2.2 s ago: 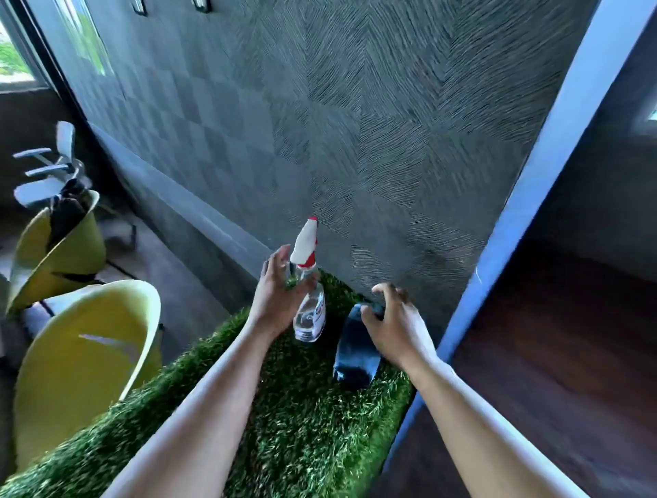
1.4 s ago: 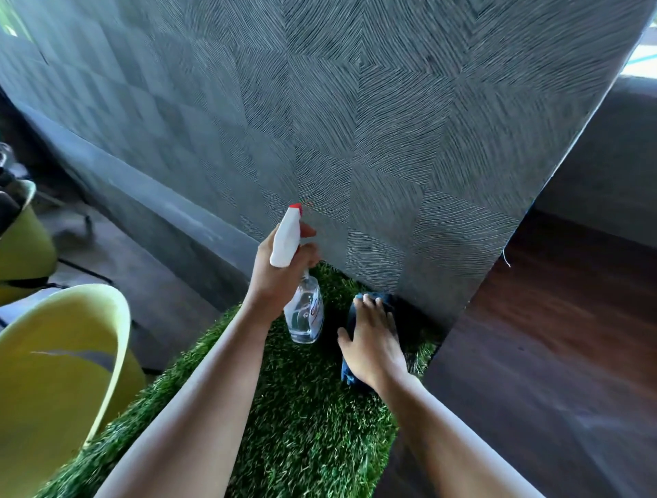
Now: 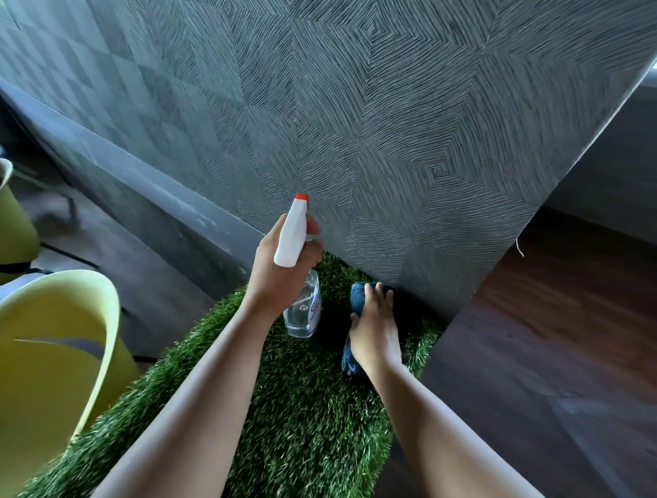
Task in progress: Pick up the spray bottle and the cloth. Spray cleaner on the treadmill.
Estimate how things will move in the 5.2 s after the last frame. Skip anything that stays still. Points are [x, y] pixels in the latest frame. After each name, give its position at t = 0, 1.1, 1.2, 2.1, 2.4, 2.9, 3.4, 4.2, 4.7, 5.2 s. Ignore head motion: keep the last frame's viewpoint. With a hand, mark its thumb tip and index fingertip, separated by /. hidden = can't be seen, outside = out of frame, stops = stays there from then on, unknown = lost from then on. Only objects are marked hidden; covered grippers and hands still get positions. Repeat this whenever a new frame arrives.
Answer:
clear spray bottle with white and red trigger: [301, 279] [340, 308] [353, 320] outside outside outside outside outside outside outside
blue cloth: [359, 329] [406, 336] [420, 344] outside outside outside outside outside outside outside
left hand: [316, 246]/[316, 233] [374, 265]/[368, 253] [390, 275]/[384, 265] outside outside outside outside unknown
right hand: [358, 310]/[373, 278] [411, 313]/[412, 276] [426, 322]/[428, 282] outside outside outside unknown

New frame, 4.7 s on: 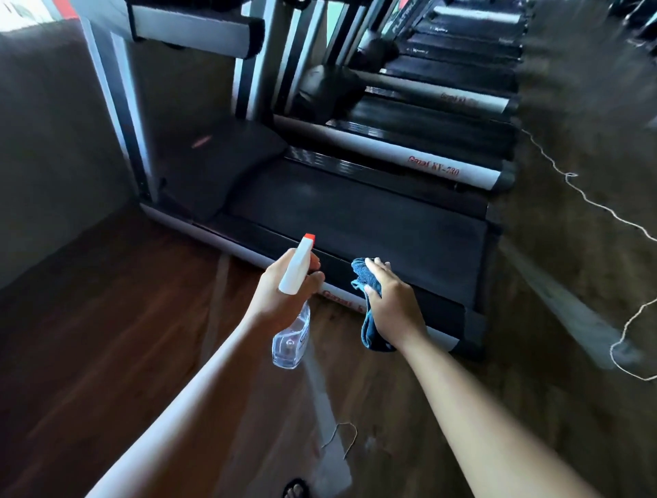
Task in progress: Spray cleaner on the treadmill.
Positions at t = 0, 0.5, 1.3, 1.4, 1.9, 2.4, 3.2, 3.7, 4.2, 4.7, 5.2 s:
clear spray bottle with white and red trigger: [294, 311] [279, 225] [293, 151] [293, 146] [311, 154] [325, 199] [307, 231] [296, 233] [288, 233] [280, 233] [271, 239]
blue cloth: [371, 304] [346, 229] [345, 172] [343, 167] [352, 174] [356, 213] [330, 240] [324, 247] stops
left hand: [321, 275]/[314, 267] [300, 201]/[296, 198] [310, 138]/[310, 135] [310, 135]/[310, 131] [326, 143]/[326, 141] [336, 187]/[338, 184] [315, 216]/[315, 215] [304, 217]/[303, 217] [297, 215]/[296, 216] [284, 215]/[283, 217] [277, 217]/[275, 219]
right hand: [370, 286]/[370, 258] [349, 214]/[349, 195] [347, 159]/[353, 147] [346, 155]/[353, 143] [355, 164]/[362, 155] [358, 205]/[364, 197] [331, 233]/[335, 224] [320, 241]/[322, 232] stops

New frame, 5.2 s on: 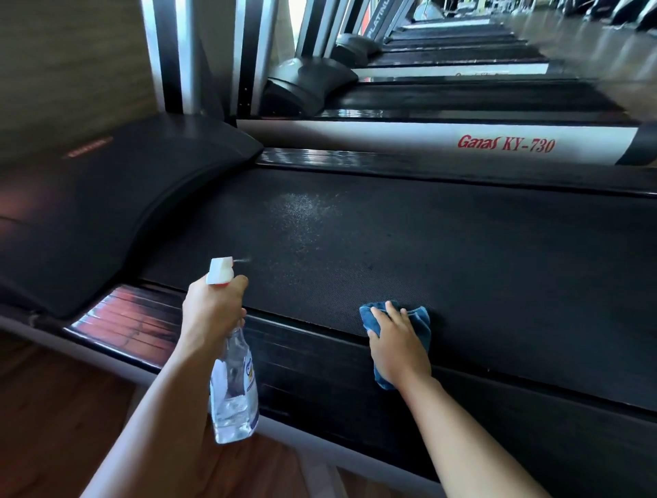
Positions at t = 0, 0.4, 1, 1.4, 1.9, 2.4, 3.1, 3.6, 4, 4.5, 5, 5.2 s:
clear spray bottle with white and red trigger: [231, 356] [281, 334] [374, 335] [347, 361] [429, 336] [471, 337] [429, 341] [284, 293] [187, 284] [136, 282] stops
blue cloth: [394, 337] [405, 347] [481, 371] [479, 372] [541, 395] [577, 414] [562, 407] [408, 328] [298, 313] [253, 313] [254, 324] [252, 325]
left hand: [241, 277]/[238, 285] [316, 272]/[310, 274] [413, 282]/[409, 290] [408, 314]/[407, 318] [499, 297]/[501, 291] [555, 305]/[539, 297] [501, 306]/[517, 284] [307, 249]/[309, 241] [193, 239]/[192, 233] [130, 237]/[129, 231] [137, 248]/[114, 227] [129, 250]/[82, 219]
right hand: [370, 327]/[375, 304] [405, 338]/[394, 328] [465, 357]/[466, 330] [470, 360]/[464, 333] [542, 384]/[535, 345] [558, 389]/[568, 362] [563, 403]/[544, 388] [415, 319]/[399, 304] [298, 304]/[287, 288] [251, 306]/[241, 285] [236, 317]/[241, 295] [236, 318]/[247, 293]

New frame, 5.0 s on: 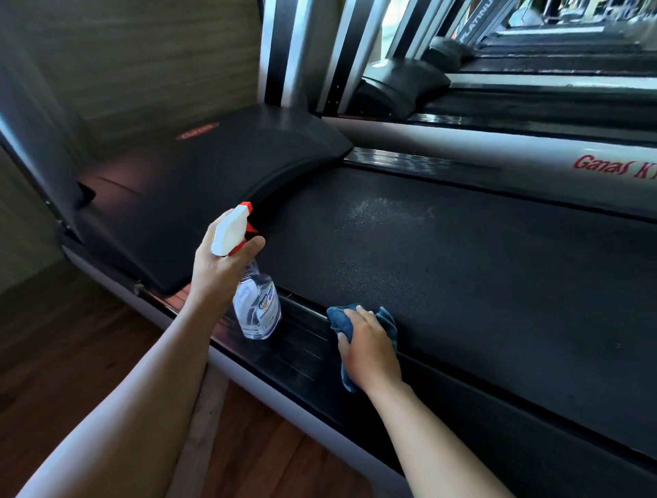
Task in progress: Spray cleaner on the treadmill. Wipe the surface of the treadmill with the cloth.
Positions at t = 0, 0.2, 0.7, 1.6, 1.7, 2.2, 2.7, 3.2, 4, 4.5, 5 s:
blue cloth: [358, 340] [358, 341] [365, 348] [371, 327] [368, 323] [375, 277] [367, 268] [376, 239] [374, 233] [315, 242] [353, 256]
left hand: [263, 239]/[242, 214] [262, 241]/[218, 201] [344, 257]/[330, 214] [381, 334]/[376, 319] [374, 333]/[371, 320] [375, 292]/[372, 264] [374, 280]/[370, 257] [385, 251]/[379, 232] [378, 248]/[372, 229] [323, 251]/[308, 239] [355, 274]/[349, 255]
right hand: [341, 328]/[346, 304] [343, 330]/[354, 304] [407, 334]/[410, 310] [460, 345]/[463, 324] [455, 340]/[457, 320] [429, 298]/[434, 279] [425, 286]/[434, 269] stops

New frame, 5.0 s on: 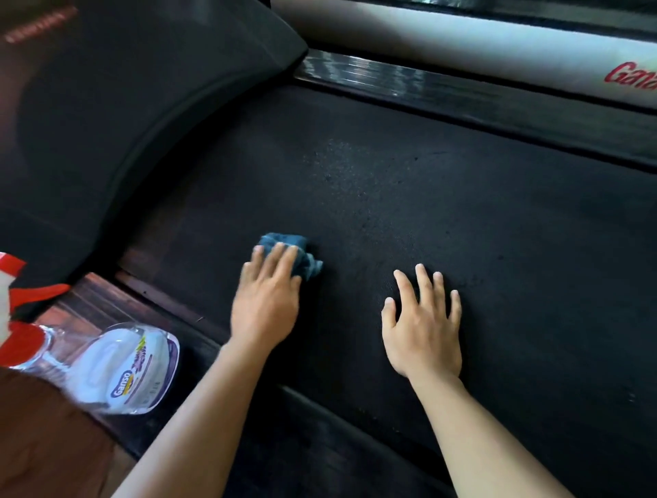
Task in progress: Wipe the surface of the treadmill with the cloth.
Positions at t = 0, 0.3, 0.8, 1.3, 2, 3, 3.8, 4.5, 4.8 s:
blue cloth: [287, 258] [197, 220] [305, 270] [264, 266] [207, 252] [164, 240] [246, 258] [279, 254] [241, 241]
left hand: [293, 279]/[286, 248] [213, 227]/[194, 213] [303, 296]/[302, 261] [268, 282]/[260, 248] [222, 263]/[212, 246] [184, 252]/[159, 231] [253, 278]/[245, 247] [284, 276]/[284, 241] [253, 255]/[243, 229]
right hand: [392, 301]/[404, 273] [392, 303]/[403, 276] [393, 301]/[404, 275] [392, 301]/[402, 273] [333, 259]/[342, 232] stops

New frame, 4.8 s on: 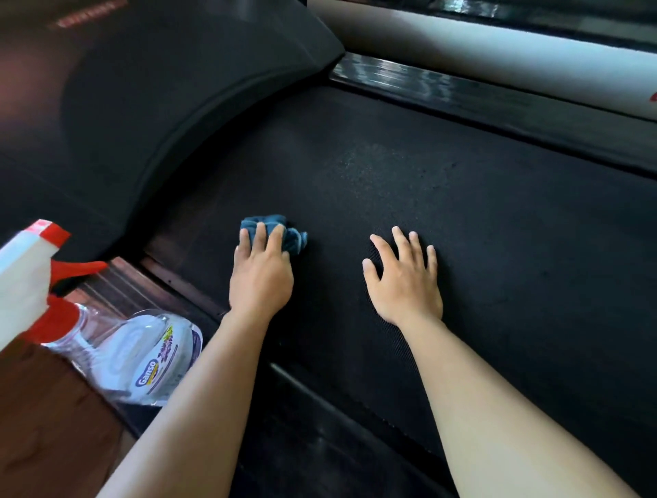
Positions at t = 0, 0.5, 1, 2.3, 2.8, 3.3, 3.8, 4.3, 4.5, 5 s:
blue cloth: [271, 235] [310, 256] [249, 172] [308, 241] [362, 220] [355, 247] [446, 290] [400, 236] [450, 301] [364, 254]
left hand: [282, 250]/[274, 223] [312, 279]/[313, 244] [260, 182]/[250, 162] [310, 260]/[312, 228] [370, 236]/[367, 208] [356, 269]/[357, 236] [440, 312]/[452, 277] [405, 255]/[405, 223] [445, 326]/[455, 287] [371, 275]/[367, 240]
right hand: [369, 259]/[378, 234] [375, 258]/[382, 231] [372, 257]/[384, 229] [379, 254]/[388, 231] [490, 341]/[507, 312] [489, 345]/[508, 316] [486, 344]/[512, 309] stops

